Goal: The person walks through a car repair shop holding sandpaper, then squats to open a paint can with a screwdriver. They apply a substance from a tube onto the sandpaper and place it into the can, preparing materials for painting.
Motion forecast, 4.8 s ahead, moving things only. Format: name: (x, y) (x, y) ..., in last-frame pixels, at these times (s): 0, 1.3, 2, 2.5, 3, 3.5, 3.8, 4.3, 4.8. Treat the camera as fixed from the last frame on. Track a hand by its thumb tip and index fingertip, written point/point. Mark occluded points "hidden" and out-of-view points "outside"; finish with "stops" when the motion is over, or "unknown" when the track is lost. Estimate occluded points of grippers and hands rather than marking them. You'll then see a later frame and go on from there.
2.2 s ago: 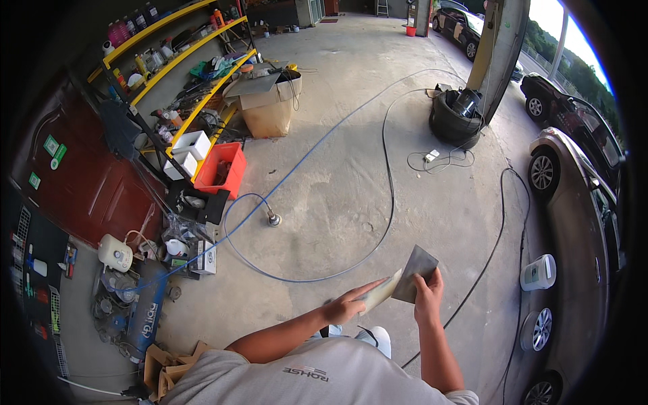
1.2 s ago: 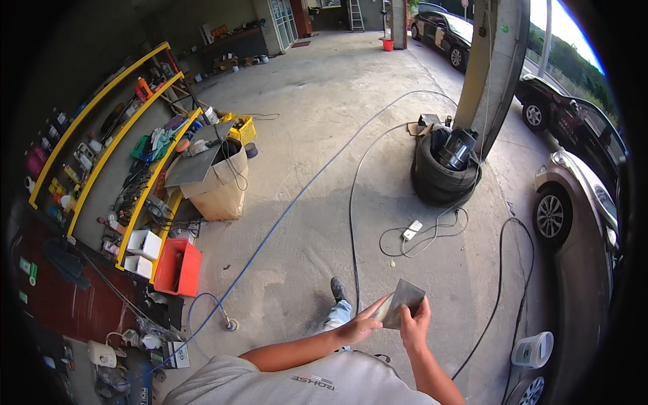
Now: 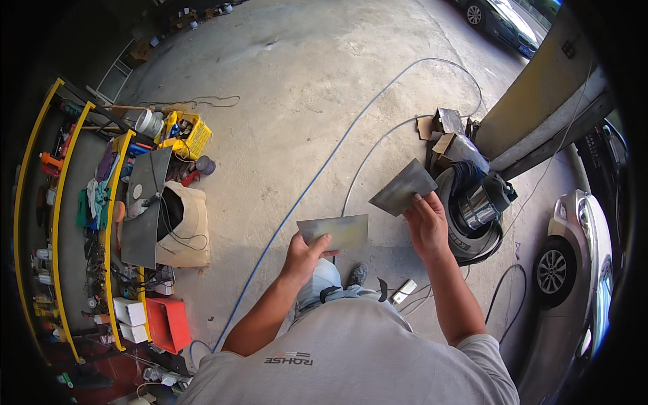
metal scraper sheet with yellowish putty stain: (334, 233) (295, 2) outside outside outside (217, 22) (218, 20) (196, 12) hidden
dark gray metal scraper sheet: (403, 188) (317, 3) outside outside (290, 6) outside outside outside outside
left hand: (330, 236)/(335, 226) (293, 5)/(294, 1) outside outside outside (216, 21)/(216, 22) (216, 20)/(216, 21) (195, 11)/(195, 12) (200, 15)/(201, 15)
right hand: (415, 197)/(408, 185) (321, 6)/(318, 3) outside outside (291, 5)/(293, 6) outside outside (247, 1)/(249, 2) outside

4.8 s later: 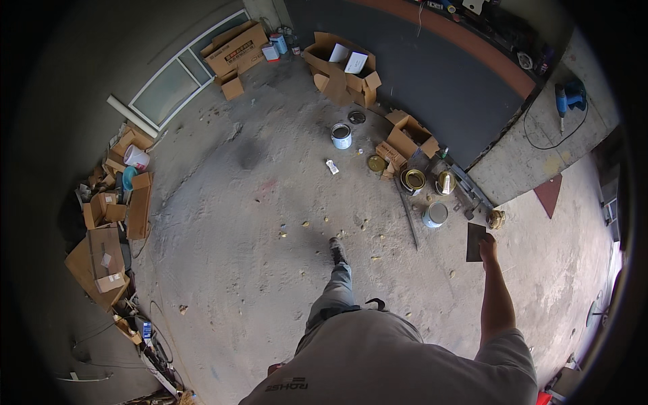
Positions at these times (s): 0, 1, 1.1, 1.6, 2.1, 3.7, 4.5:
metal scraper sheet with yellowish putty stain: hidden hidden hidden hidden (312, 65) (330, 63) (303, 68)
dark gray metal scraper sheet: (476, 243) (403, 96) (398, 105) (224, 156) (221, 133) hidden hidden
left hand: (285, 359)/(283, 364) (320, 81)/(319, 83) (329, 81)/(329, 83) (344, 78)/(344, 79) (319, 67)/(322, 67) (337, 63)/(337, 65) (307, 64)/(306, 66)
right hand: (480, 246)/(478, 240) (404, 104)/(413, 100) (394, 111)/(405, 111) (228, 157)/(224, 161) (218, 132)/(219, 137) (253, 141)/(255, 146) (311, 145)/(313, 147)

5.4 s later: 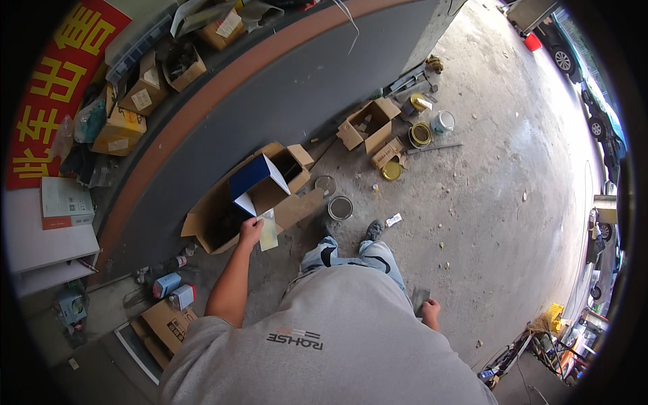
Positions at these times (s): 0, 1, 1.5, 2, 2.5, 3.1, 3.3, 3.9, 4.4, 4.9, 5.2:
metal scraper sheet with yellowish putty stain: (266, 231) (394, 228) (493, 170) (539, 185) (566, 207) (582, 223) (576, 231) (591, 242) (591, 257) (590, 269) (592, 283)
dark gray metal scraper sheet: (420, 301) (457, 311) (482, 297) (503, 282) (543, 282) (557, 293) (560, 296) (565, 286) (571, 309) stops
left hand: (263, 222)/(263, 223) (401, 219)/(395, 220) (499, 169)/(492, 164) (542, 185)/(538, 183) (550, 188)/(547, 183) (584, 225)/(582, 223) (578, 231)/(576, 228) (592, 243)/(590, 242) (590, 263)/(589, 261) (591, 268)/(591, 268) (592, 282)/(592, 282)
right hand: (425, 303)/(425, 299) (460, 315)/(461, 312) (466, 316)/(464, 316) (505, 283)/(503, 283) (543, 285)/(542, 284) (548, 283)/(547, 283) (560, 298)/(559, 299) (565, 288)/(564, 288) (571, 311)/(570, 311) stops

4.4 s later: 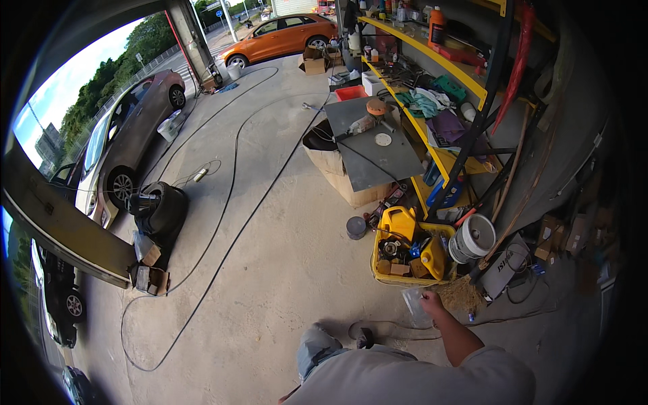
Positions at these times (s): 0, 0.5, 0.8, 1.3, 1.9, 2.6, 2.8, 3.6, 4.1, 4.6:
metal scraper sheet with yellowish putty stain: (256, 374) (226, 286) (213, 207) (253, 135) (293, 77) (327, 59) (325, 63) (312, 72) (278, 100) (240, 89)
dark gray metal scraper sheet: (416, 306) (361, 266) (355, 250) (310, 116) (312, 75) (333, 60) (329, 64) (315, 73) (280, 99) (236, 88)
black-handled flathead screwdriver: hidden hidden hidden hidden hidden hidden hidden (386, 81) (323, 64) (262, 77)
left hand: (291, 392)/(291, 393) (220, 284)/(221, 285) (210, 209)/(211, 208) (228, 170)/(230, 172) (289, 77)/(290, 78) (326, 58)/(327, 60) (322, 61)/(324, 64) (309, 70)/(309, 73) (276, 99)/(277, 102) (241, 90)/(241, 89)
right hand: (422, 303)/(424, 302) (365, 263)/(367, 263) (359, 247)/(361, 249) (313, 115)/(314, 116) (311, 76)/(312, 77) (339, 59)/(338, 63) (374, 73)/(375, 75) (382, 82)/(380, 82) (321, 67)/(322, 68) (265, 76)/(265, 77)

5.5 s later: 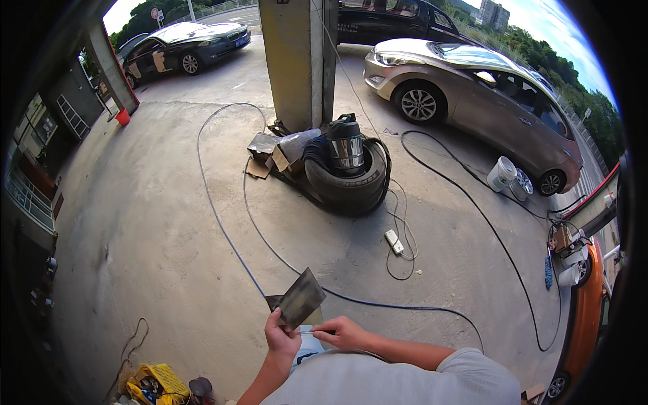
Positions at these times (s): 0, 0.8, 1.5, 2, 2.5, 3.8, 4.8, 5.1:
metal scraper sheet with yellowish putty stain: (289, 308) (141, 258) (114, 259) (94, 265) (80, 267) (38, 267) (45, 264) (55, 272)
dark gray metal scraper sheet: (301, 298) (147, 252) (114, 261) (97, 265) (82, 268) (38, 269) (46, 264) (57, 272)
black-handled flathead screwdriver: (316, 332) (174, 192) (168, 177) (116, 181) (84, 196) hidden (47, 246) (52, 256)
left hand: (275, 309)/(280, 312) (139, 259)/(142, 259) (108, 262)/(111, 263) (89, 261)/(92, 263) (76, 265)/(78, 265) (35, 266)/(36, 267) (44, 262)/(44, 262) (53, 270)/(55, 270)
right hand: (317, 337)/(315, 335) (175, 192)/(177, 197) (166, 176)/(169, 178) (116, 181)/(118, 181) (83, 196)/(85, 196) (62, 220)/(62, 220) (46, 245)/(47, 246) (51, 255)/(51, 255)

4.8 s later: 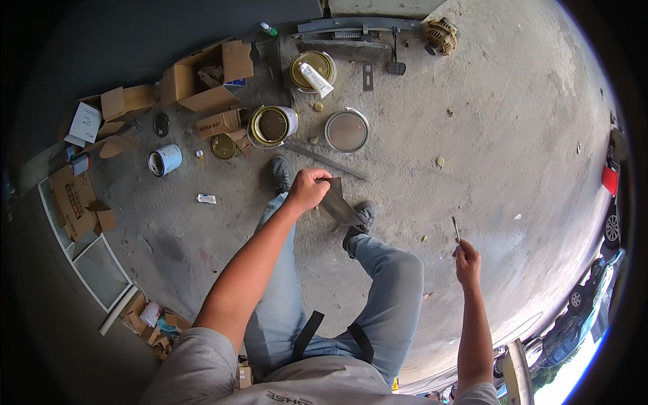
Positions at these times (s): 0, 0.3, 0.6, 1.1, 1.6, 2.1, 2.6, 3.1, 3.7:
metal scraper sheet with yellowish putty stain: (332, 196) (328, 186) (331, 173) (328, 172) stops
dark gray metal scraper sheet: (340, 208) (337, 189) (334, 175) (331, 174) stops
black-handled flathead screwdriver: (458, 237) (389, 161) (387, 151) (380, 155) (383, 146) (380, 143) (380, 141) (384, 143) (382, 150)
left hand: (325, 185)/(330, 180) (327, 170)/(330, 166) (333, 162)/(332, 156) (355, 142)/(364, 145) (377, 146)/(384, 149) (378, 140)/(384, 144) (378, 137)/(383, 143) (383, 139)/(389, 143) (379, 144)/(384, 146)
right hand: (459, 246)/(457, 239) (398, 169)/(393, 160) (392, 158)/(386, 150) (386, 164)/(380, 153) (394, 154)/(387, 146) (392, 152)/(386, 145) (392, 152)/(388, 144) (392, 151)/(387, 142) (386, 156)/(392, 160)

